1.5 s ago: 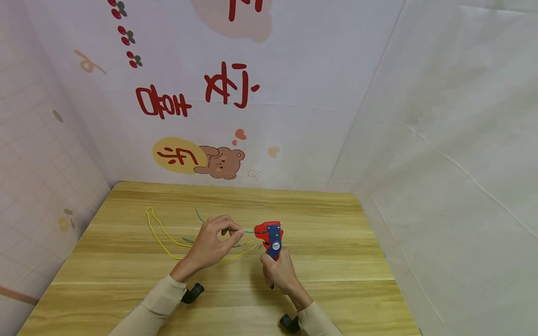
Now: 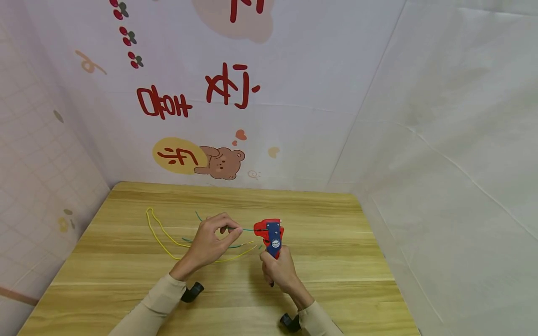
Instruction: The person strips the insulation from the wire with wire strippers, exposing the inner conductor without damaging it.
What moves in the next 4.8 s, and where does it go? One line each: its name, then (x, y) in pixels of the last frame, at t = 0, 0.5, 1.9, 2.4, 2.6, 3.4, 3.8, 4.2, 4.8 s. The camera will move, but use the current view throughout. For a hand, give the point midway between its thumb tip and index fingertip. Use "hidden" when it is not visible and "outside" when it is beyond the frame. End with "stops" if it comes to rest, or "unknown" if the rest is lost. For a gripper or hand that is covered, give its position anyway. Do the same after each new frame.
red and blue wire stripper: (275, 245) (275, 245) (283, 244) stops

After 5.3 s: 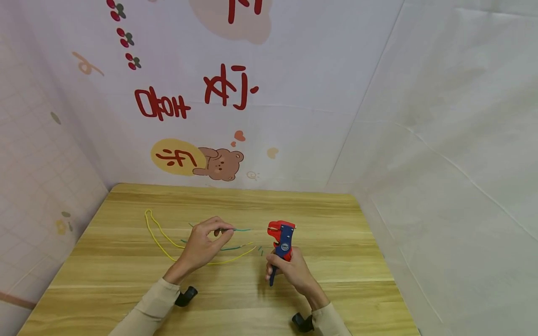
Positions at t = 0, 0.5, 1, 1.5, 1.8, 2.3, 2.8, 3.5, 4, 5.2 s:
red and blue wire stripper: (284, 248) (286, 247) (289, 245) (291, 245) (292, 245) (293, 245) (295, 244) (298, 243) (301, 243) (309, 241)
green wire: (219, 230) (219, 228) (218, 230) (217, 232) (217, 233) (215, 235) (214, 236) (212, 238) (211, 240) (208, 242)
left hand: (233, 233) (231, 233) (230, 235) (230, 236) (230, 237) (229, 239) (230, 239) (228, 241) (227, 243) (225, 244)
right hand: (267, 263) (269, 259) (272, 255) (274, 255) (276, 255) (276, 255) (279, 253) (282, 254) (286, 254) (296, 253)

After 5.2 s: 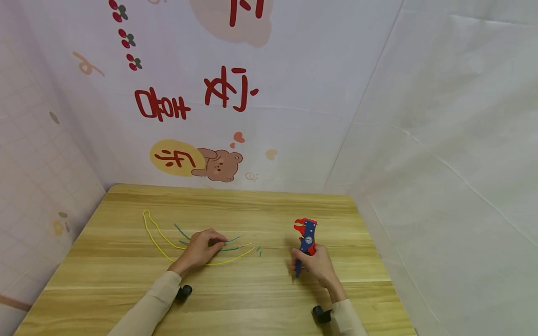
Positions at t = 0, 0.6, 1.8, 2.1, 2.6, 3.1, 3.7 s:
red and blue wire stripper: (308, 242) (312, 236) stops
right hand: (294, 254) (301, 247) (307, 241) (306, 237) (307, 237) stops

